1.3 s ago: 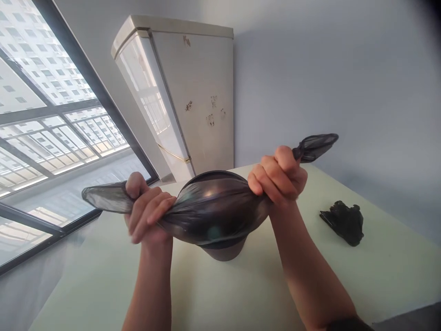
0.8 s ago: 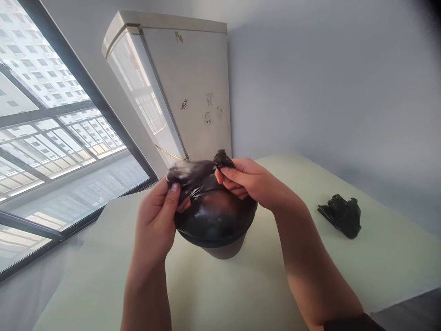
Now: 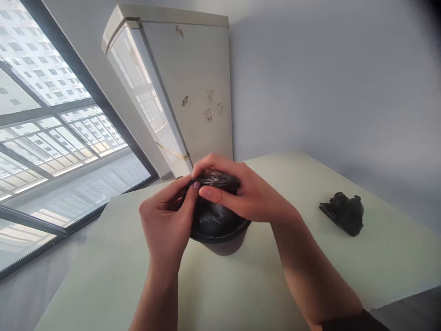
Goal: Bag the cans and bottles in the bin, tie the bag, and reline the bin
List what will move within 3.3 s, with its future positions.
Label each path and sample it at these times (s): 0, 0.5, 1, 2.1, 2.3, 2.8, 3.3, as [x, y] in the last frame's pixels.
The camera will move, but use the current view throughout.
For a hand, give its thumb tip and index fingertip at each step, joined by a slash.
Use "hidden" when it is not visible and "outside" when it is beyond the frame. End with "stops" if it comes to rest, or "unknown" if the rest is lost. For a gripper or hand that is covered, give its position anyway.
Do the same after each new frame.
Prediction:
left hand: [199, 185]/[196, 177] [203, 187]/[200, 184] [208, 191]/[217, 181] [184, 186]/[181, 180] [177, 183]/[171, 178] [163, 189]/[164, 186] [191, 187]/[189, 180]
right hand: [201, 192]/[198, 180] [209, 161]/[211, 172] [211, 171]/[211, 155] [214, 181]/[218, 189] [226, 174]/[230, 181] [250, 171]/[248, 177] [227, 169]/[222, 175]

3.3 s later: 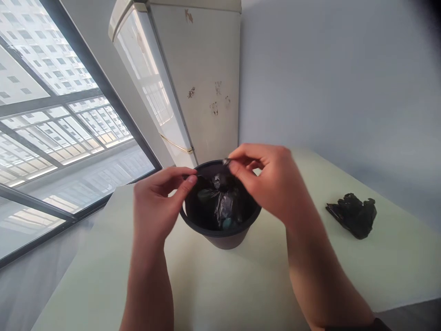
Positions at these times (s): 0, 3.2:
black trash bag filled with cans and bottles: [222, 202] [297, 189]
dark plastic waste bin: [222, 222] [218, 211]
right hand: [235, 162]/[229, 169] [322, 171]/[326, 171]

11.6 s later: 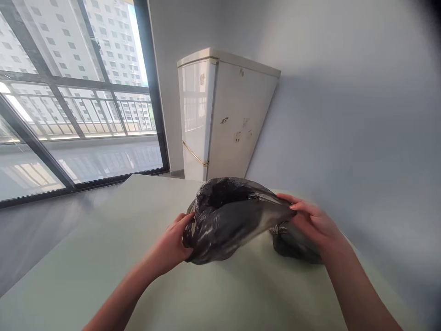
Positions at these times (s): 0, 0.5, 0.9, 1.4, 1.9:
empty black bin liner: [227, 218] [226, 222] [230, 224] [226, 224] [219, 224]
left hand: [196, 245]/[200, 218] [200, 243]/[200, 230] [197, 250]/[199, 223] [190, 242]/[192, 218] [185, 231]/[191, 217]
right hand: [288, 205]/[278, 197] [257, 223]/[248, 217] [283, 204]/[267, 199] unknown

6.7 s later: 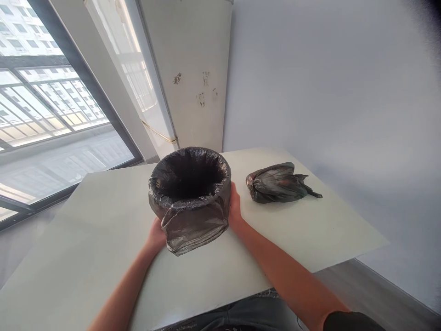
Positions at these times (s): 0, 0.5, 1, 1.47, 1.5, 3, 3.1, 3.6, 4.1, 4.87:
black trash bag filled with cans and bottles: [277, 184] [277, 184] [277, 184] [277, 184] [277, 184] [224, 193] [214, 196] [201, 186] [196, 191] [195, 187]
dark plastic waste bin: [193, 202] [189, 200] [200, 173] [262, 146] [265, 145] [266, 151] stops
empty black bin liner: [191, 193] [187, 191] [200, 166] [263, 126] [266, 126] [271, 136] stops
left hand: [183, 225]/[174, 224] [181, 222]/[177, 214] [184, 223]/[169, 226] [183, 221]/[168, 226] [183, 220]/[167, 225] [184, 223]/[188, 218] [186, 222]/[188, 213] [200, 205]/[201, 200] [196, 204]/[196, 205] [180, 200]/[183, 198]

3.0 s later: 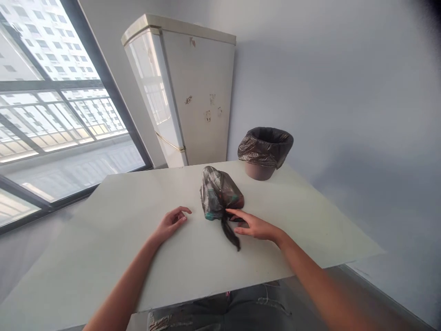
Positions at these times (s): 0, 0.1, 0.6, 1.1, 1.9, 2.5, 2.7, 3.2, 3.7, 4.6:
black trash bag filled with cans and bottles: [220, 193] [212, 194] [202, 187] [197, 191] stops
left hand: [186, 218]/[190, 215] [187, 218]/[190, 211] [201, 205]/[202, 201] [197, 202]/[197, 204] [184, 199]/[187, 198] [200, 206]/[202, 203] [195, 201]/[198, 203] [179, 195]/[182, 195] [196, 200]/[197, 198] [195, 199]/[197, 200]
right hand: [234, 232]/[226, 211] [224, 237]/[212, 216] [209, 211]/[208, 208] [207, 211]/[206, 203] [224, 191]/[225, 194] [224, 196]/[221, 195] [221, 199]/[217, 193] [224, 189]/[225, 195] [213, 203]/[212, 197] [223, 200]/[230, 207]

